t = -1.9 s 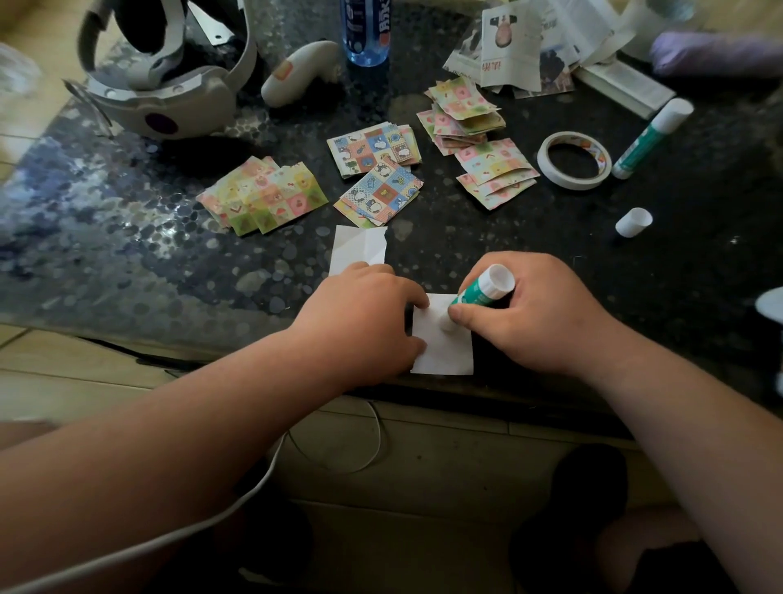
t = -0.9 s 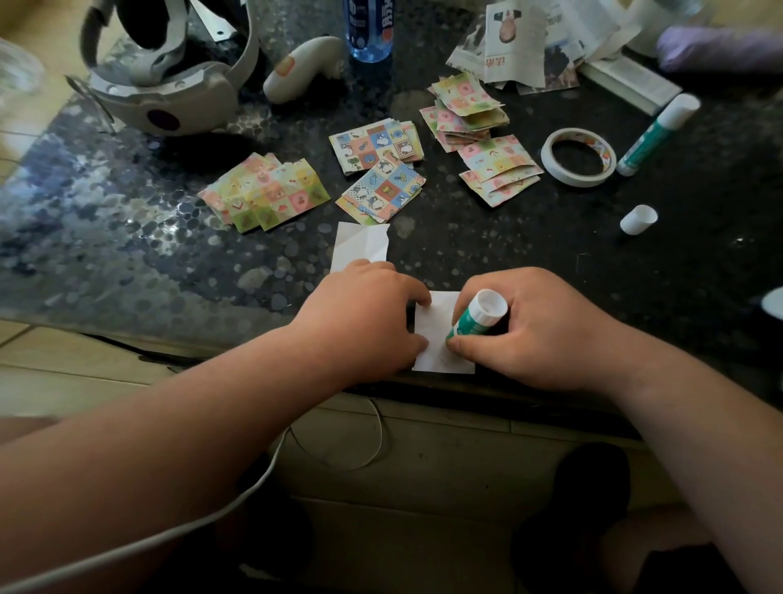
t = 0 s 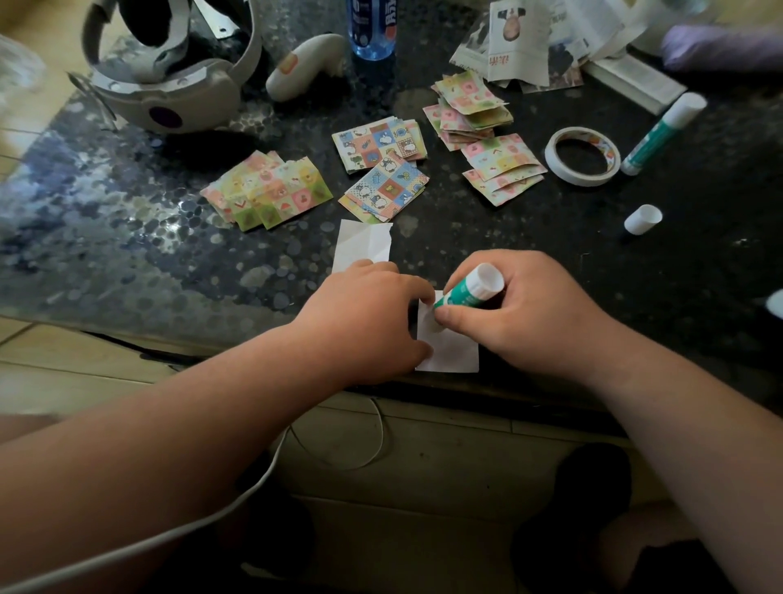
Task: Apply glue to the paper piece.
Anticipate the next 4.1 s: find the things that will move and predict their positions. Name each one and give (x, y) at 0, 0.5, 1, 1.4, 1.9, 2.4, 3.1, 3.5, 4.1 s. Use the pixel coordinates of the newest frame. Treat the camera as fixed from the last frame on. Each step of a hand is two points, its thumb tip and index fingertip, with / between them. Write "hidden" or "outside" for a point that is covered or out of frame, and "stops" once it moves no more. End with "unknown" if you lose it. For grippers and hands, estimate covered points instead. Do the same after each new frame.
green and white glue stick: (466, 293) (462, 294) (483, 285) (488, 287) (492, 291) (529, 260) (531, 206) (541, 237) (534, 236)
white paper piece: (448, 336) (448, 335) (447, 332) (447, 332) (447, 333) (447, 331) (449, 331) (435, 305) (432, 307)
left hand: (434, 340)/(439, 289) (434, 341)/(440, 289) (438, 340)/(440, 286) (438, 339)/(440, 285) (438, 338)/(440, 285) (435, 336)/(441, 287) (439, 323)/(442, 291) (423, 264)/(429, 267) (398, 246)/(403, 258)
right hand: (438, 311)/(452, 302) (433, 312)/(446, 304) (450, 305)/(469, 299) (455, 304)/(473, 298) (458, 310)/(478, 306) (512, 222)/(521, 250) (537, 218)/(522, 166) (519, 259)/(558, 150) (532, 288)/(575, 194)

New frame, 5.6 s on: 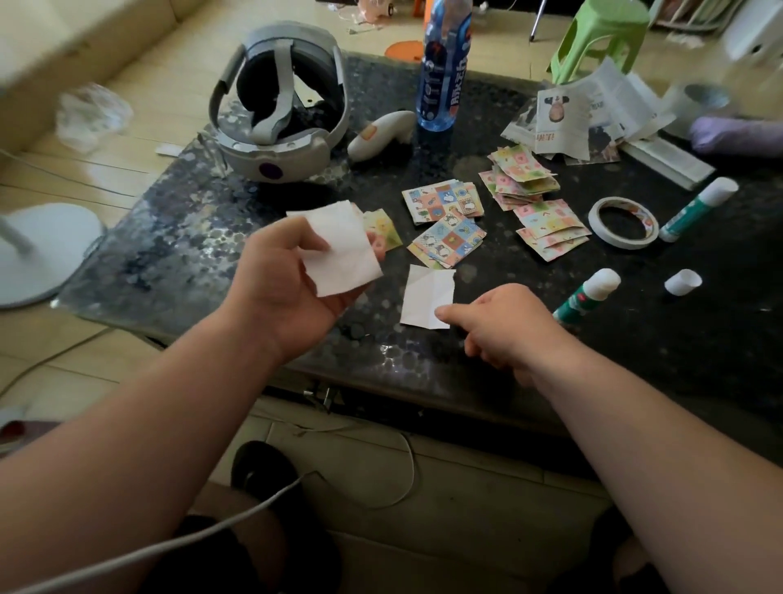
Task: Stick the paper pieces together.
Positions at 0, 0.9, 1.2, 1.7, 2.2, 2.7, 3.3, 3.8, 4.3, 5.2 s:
white paper piece: (338, 247) (426, 313) (460, 310) (490, 333) (537, 303) (531, 300) (518, 341) (543, 316) (559, 314) (571, 335)
pastel patterned paper piece with white back: (427, 298) (472, 276) (503, 287) (528, 302) (605, 340) (599, 354) (596, 367) (629, 349) (630, 341) (622, 334)
left hand: (329, 252)/(358, 222) (472, 273)/(450, 265) (511, 311)/(481, 274) (527, 317)/(506, 295) (582, 337)/(563, 289) (574, 319)/(559, 303) (547, 325)/(571, 321) (512, 288)/(531, 294) (527, 304)/(543, 302) (569, 299)/(587, 302)
right hand: (437, 304)/(456, 338) (471, 321)/(488, 324) (499, 335)/(522, 338) (519, 367)/(539, 355) (608, 313)/(610, 295) (590, 316)/(589, 323) (575, 329)/(568, 334) (606, 312)/(605, 315) (610, 307)/(612, 289) (607, 303)/(605, 292)

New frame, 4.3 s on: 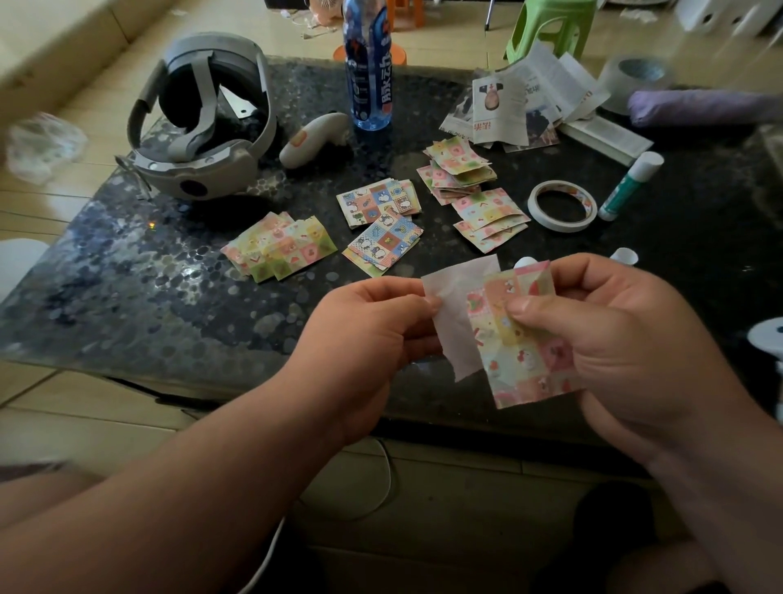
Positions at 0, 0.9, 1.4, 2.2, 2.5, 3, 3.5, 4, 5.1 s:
white paper piece: (458, 314) (463, 335) hidden hidden hidden hidden hidden hidden hidden
pastel patterned paper piece with white back: (524, 336) (510, 330) (508, 335) (508, 334) (510, 336) (518, 340) (534, 351) (529, 355) (512, 355)
left hand: (435, 304)/(444, 301) (458, 298)/(479, 299) (458, 299)/(477, 301) (464, 302)/(467, 305) (464, 309)/(462, 307) (455, 306)/(469, 282) (457, 305)/(469, 281) (454, 310)/(466, 292) (452, 322)/(456, 315)
right hand: (510, 301)/(509, 282) (505, 297)/(503, 285) (503, 304)/(505, 290) (513, 278)/(505, 294) (514, 281)/(507, 297) (519, 283)/(510, 293) (518, 288)/(518, 298) (511, 295)/(512, 306) (496, 299)/(497, 316)

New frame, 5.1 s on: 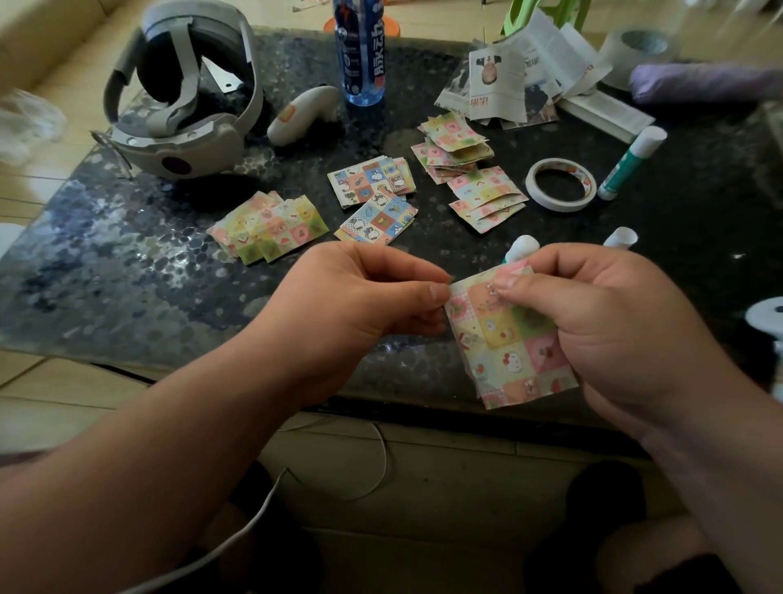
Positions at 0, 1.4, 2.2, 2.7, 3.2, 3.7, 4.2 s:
pastel patterned paper piece with white back: (510, 336) (480, 271) (477, 270) (473, 271) (478, 284) (481, 287) (457, 294)
left hand: (448, 301)/(452, 294) (451, 313)/(460, 319) (455, 323)/(466, 326) (460, 319)/(466, 325) (473, 327)/(458, 337) (457, 310)/(457, 319) (431, 277)/(429, 288)
right hand: (494, 278)/(494, 295) (481, 290)/(470, 298) (478, 296)/(472, 298) (468, 300)/(466, 303) (479, 289)/(481, 294) (477, 304)/(470, 296) (462, 311)/(443, 295)

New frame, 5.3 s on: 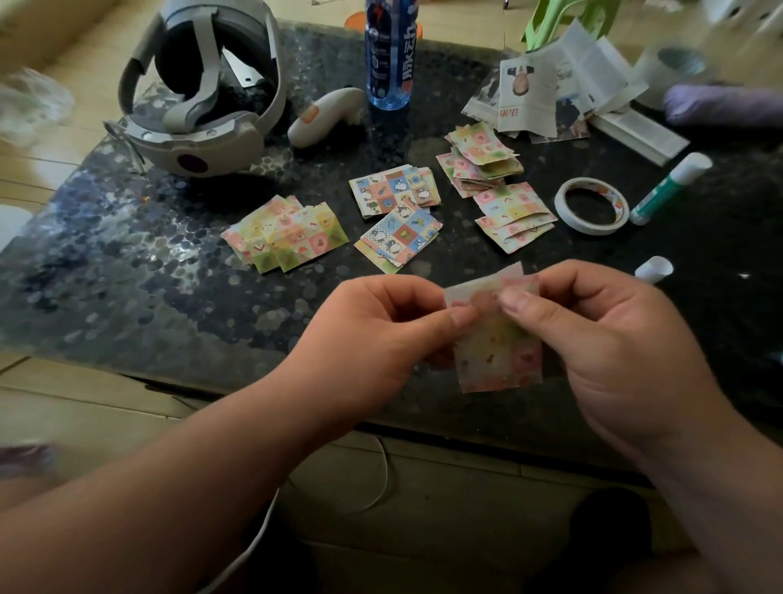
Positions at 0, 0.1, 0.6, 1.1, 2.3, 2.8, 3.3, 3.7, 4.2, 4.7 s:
pastel patterned paper piece with white back: (495, 331) (502, 333) (493, 347) (495, 358) (487, 374) (489, 366) (480, 371) (489, 381) (497, 393) (486, 358)
left hand: (472, 314)/(471, 328) (471, 318)/(469, 335) (466, 316)/(468, 331) (466, 316)/(468, 329) (474, 318)/(473, 333) (473, 326)/(470, 330) (477, 329)/(475, 332) (466, 320)/(477, 333) (481, 335)/(478, 345) (469, 330)/(465, 337)
right hand: (506, 296)/(496, 302) (518, 296)/(505, 299) (501, 296)/(499, 301) (502, 295)/(499, 301) (481, 311)/(483, 315) (493, 308)/(492, 311) (482, 305)/(490, 308) (479, 304)/(491, 310) (482, 314)/(500, 278) (492, 298)/(521, 271)

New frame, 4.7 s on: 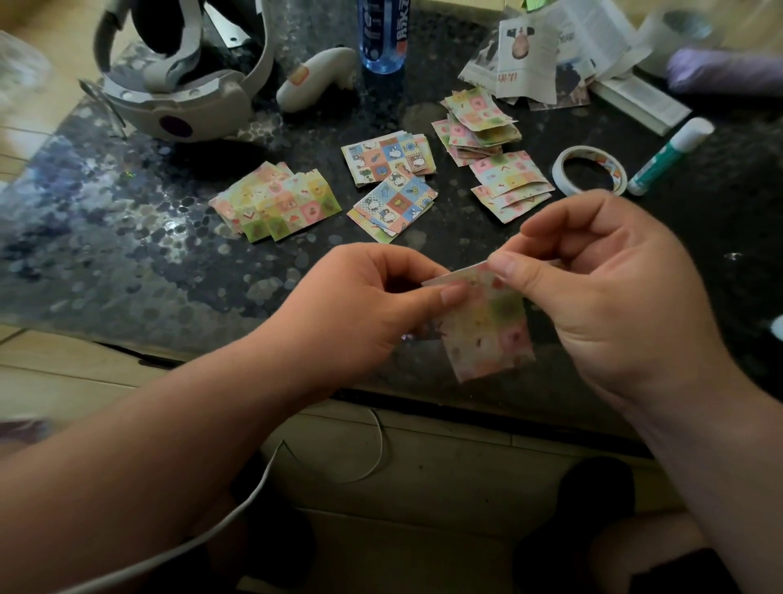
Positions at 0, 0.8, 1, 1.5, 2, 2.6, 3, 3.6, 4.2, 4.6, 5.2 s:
pastel patterned paper piece with white back: (481, 321) (471, 241) (449, 240) (438, 243) (439, 249) (439, 251) (432, 256) (429, 259) (426, 284) (453, 316) (457, 294)
left hand: (464, 292)/(460, 300) (441, 278)/(458, 255) (476, 299)/(467, 289) (455, 266)/(457, 272) (415, 232)/(417, 250) (416, 229)/(425, 249) (421, 234)/(433, 256) (410, 220)/(417, 240) (418, 234)/(419, 259) (453, 270)/(453, 298) (464, 295)/(453, 304)
right hand: (488, 260)/(518, 231) (487, 283)/(464, 296) (473, 297)/(456, 312) (458, 302)/(455, 318) (448, 311)/(437, 327) (450, 313)/(436, 329) (448, 316)/(440, 336) (439, 315)/(439, 338) (433, 318)/(420, 321) (477, 259)/(466, 280) (500, 247)/(495, 275)

